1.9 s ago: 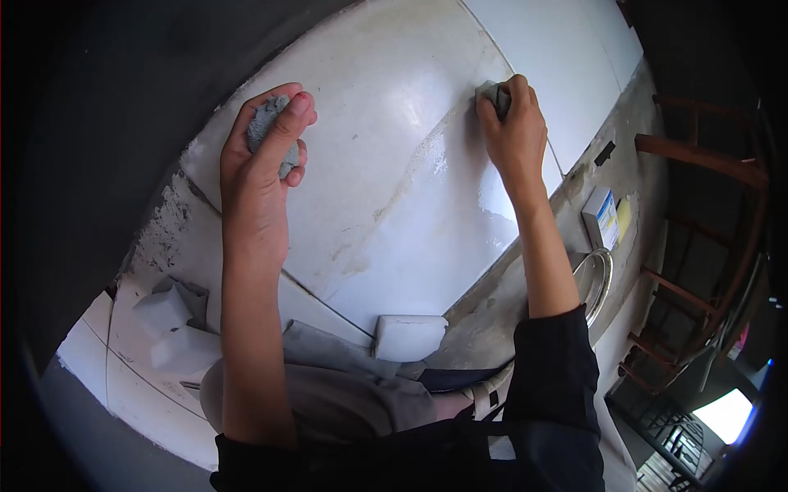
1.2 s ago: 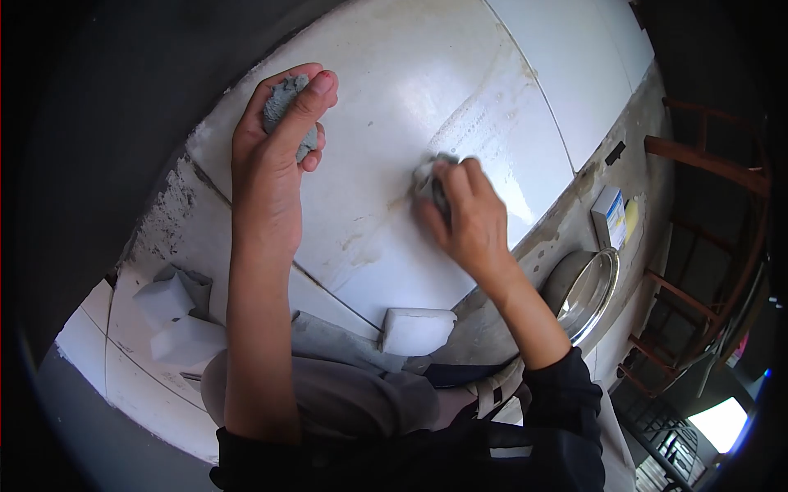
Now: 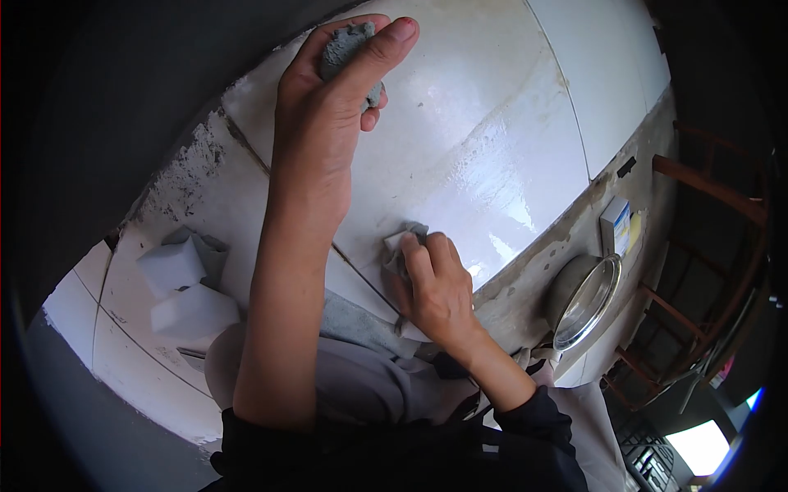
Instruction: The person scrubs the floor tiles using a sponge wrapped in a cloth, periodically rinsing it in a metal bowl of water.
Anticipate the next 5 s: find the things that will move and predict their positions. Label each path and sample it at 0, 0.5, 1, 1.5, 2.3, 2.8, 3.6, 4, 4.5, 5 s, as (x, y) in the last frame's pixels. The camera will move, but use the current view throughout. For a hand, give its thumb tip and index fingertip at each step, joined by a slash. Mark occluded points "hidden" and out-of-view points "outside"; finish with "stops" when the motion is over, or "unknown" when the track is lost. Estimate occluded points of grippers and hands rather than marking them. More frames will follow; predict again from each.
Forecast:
white sponge wrapped in gray cloth: (403, 248) (404, 220) (397, 243) (384, 282) (375, 272) (364, 253) (393, 221) (373, 232) (395, 259) (370, 262)
crumpled gray cloth: (351, 59) (340, 69) (344, 62) (350, 60) (360, 87) (358, 87) (355, 87) (348, 93) (354, 90) (364, 83)
left hand: (402, 28)/(393, 30) (420, 30)/(410, 29) (423, 26)/(407, 24) (418, 11)/(403, 14) outside/(392, 22) outside/(378, 26) outside/(377, 19) outside/(374, 30) outside/(384, 26) outside/(397, 25)
right hand: (399, 271)/(404, 236) (391, 247)/(404, 212) (388, 272)/(399, 233) (386, 305)/(379, 274) (373, 297)/(371, 264) (358, 282)/(355, 240) (387, 247)/(392, 207) (370, 263)/(372, 215) (388, 281)/(397, 248) (370, 286)/(365, 252)

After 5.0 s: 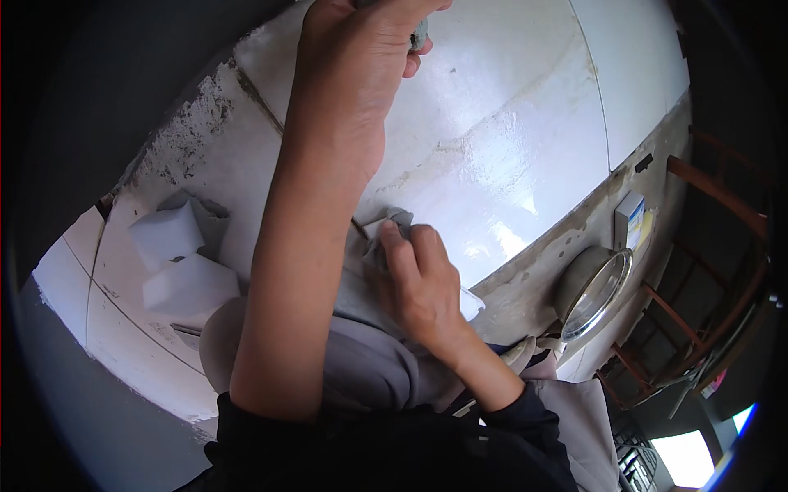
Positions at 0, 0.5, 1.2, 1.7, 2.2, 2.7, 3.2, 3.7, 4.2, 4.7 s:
white sponge wrapped in gray cloth: (388, 235) (436, 175) (520, 171) (484, 170) (476, 189) (416, 231) (400, 256) (404, 260) (399, 243) (397, 253)
crumpled gray cloth: (414, 27) (396, 27) outside (423, 34) (429, 34) hidden hidden hidden hidden hidden
left hand: outside outside outside outside outside outside outside outside outside outside/(420, 15)
right hand: (386, 262)/(384, 224) (428, 198)/(443, 162) (515, 187)/(524, 137) (470, 185)/(494, 152) (456, 205)/(474, 172) (405, 257)/(409, 219) (383, 281)/(381, 247) (379, 278)/(383, 245) (367, 266)/(373, 232) (373, 272)/(381, 243)

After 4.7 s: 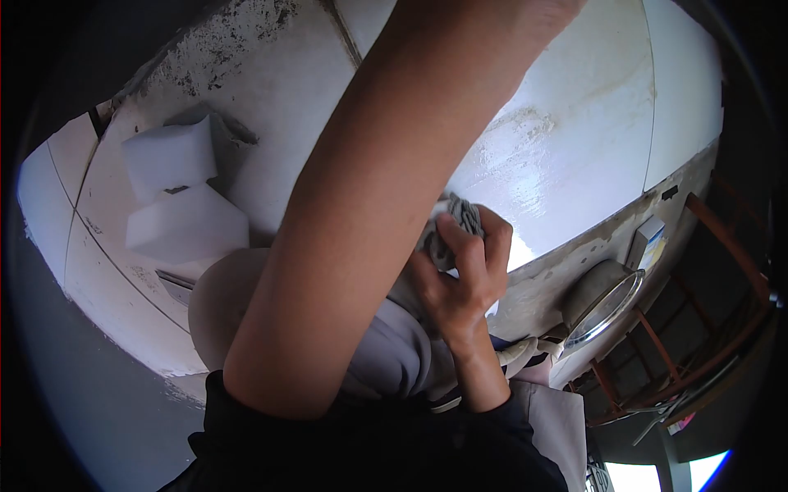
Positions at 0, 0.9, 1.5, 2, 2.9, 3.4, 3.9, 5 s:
white sponge wrapped in gray cloth: (451, 225) (454, 199) (453, 227) (451, 182) (444, 218) (446, 220) (445, 179) (452, 185)
right hand: (415, 242)/(439, 210) (413, 225)/(439, 189) (416, 251)/(444, 217) (403, 220)/(428, 180) (418, 242)/(435, 207) (423, 241)/(435, 214) (411, 204)/(421, 178) (410, 216)/(430, 179)

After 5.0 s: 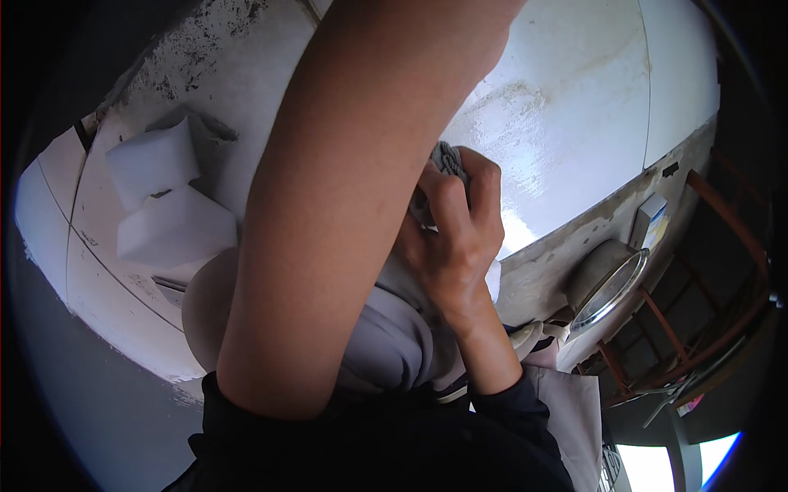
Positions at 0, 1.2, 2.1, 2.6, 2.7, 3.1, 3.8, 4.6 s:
white sponge wrapped in gray cloth: (441, 167) (433, 161) (448, 186) (496, 145) (479, 157) (512, 134) (540, 112) (563, 84)
left hand: outside/(591, 7) (648, 4)/(591, 9) outside outside unknown
right hand: (399, 202)/(416, 162) (402, 187)/(406, 159) (437, 203)/(449, 176) (472, 161)/(492, 136) (450, 176)/(469, 152) (494, 147)/(517, 122) (515, 124)/(536, 103) (548, 97)/(568, 77)

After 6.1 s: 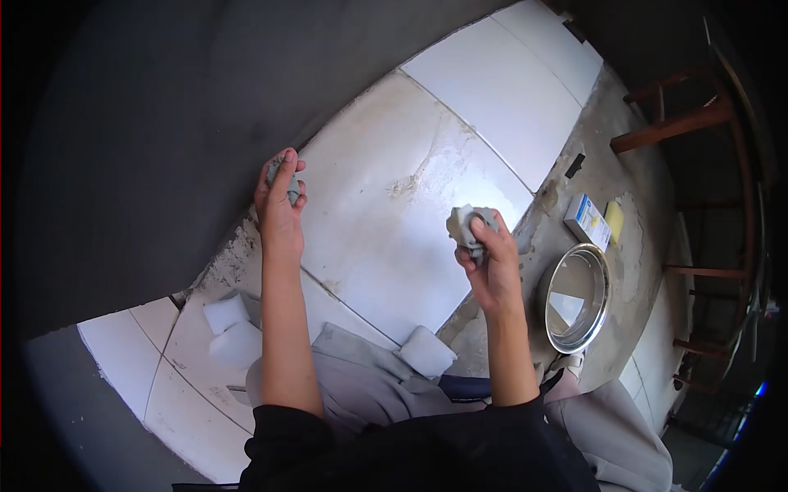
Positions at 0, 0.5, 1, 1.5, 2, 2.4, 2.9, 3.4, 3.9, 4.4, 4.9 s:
white sponge wrapped in gray cloth: (472, 230) (539, 357) (498, 416) (515, 439) (519, 461) (521, 480) (531, 482) (612, 356) (599, 373) (587, 374) (601, 363)
crumpled gray cloth: (283, 180) (493, 367) (448, 431) (454, 482) outside outside outside (473, 410) (562, 381) (553, 391) (552, 391)
left hand: (291, 152)/(292, 154) (533, 364)/(518, 328) (478, 425)/(467, 399) (491, 475)/(470, 449) (512, 490)/(497, 465) outside/(524, 480) outside/(537, 480) (507, 416)/(501, 374) (580, 387)/(589, 355) (574, 388)/(582, 366) (573, 391)/(579, 360)
right hand: (474, 220)/(471, 214) (561, 364)/(549, 329) (531, 416)/(517, 386) (532, 431)/(538, 404) (548, 438)/(525, 443) (554, 460)/(532, 450) (554, 478)/(531, 450) (628, 363)/(623, 331) (604, 387)/(616, 359) (593, 383)/(596, 351) (599, 369)/(609, 347)

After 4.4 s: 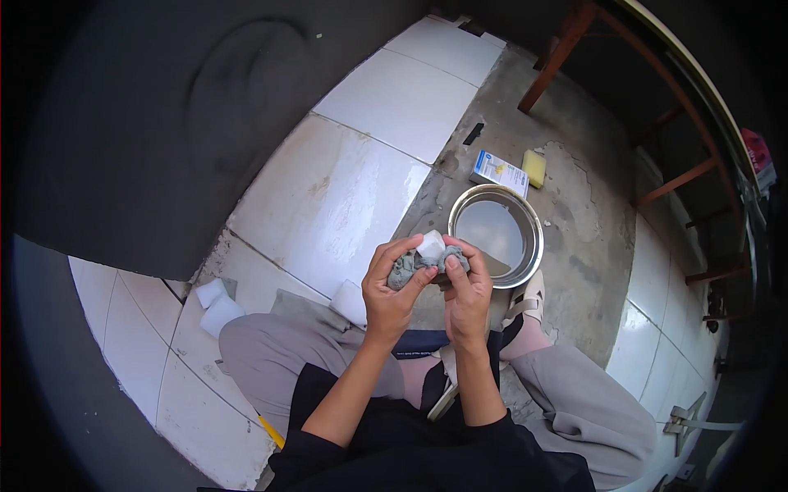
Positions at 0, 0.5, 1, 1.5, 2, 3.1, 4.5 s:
white sponge wrapped in gray cloth: (441, 253) (474, 251) (504, 231) (493, 237) (492, 234) (358, 209) (360, 141)
crumpled gray cloth: (401, 269) (410, 276) (346, 280) (336, 278) (336, 278) (246, 202) (254, 200)
left hand: (433, 269)/(419, 240) (440, 277)/(424, 241) (370, 276)/(358, 258) (360, 271)/(348, 255) (358, 270)/(348, 256) (256, 186)/(252, 185) (265, 188)/(261, 187)
right hand: (448, 259)/(454, 236) (469, 254)/(480, 235) (501, 239)/(500, 222) (491, 245)/(490, 228) (491, 241)/(493, 223) (357, 214)/(353, 199) (355, 139)/(360, 133)

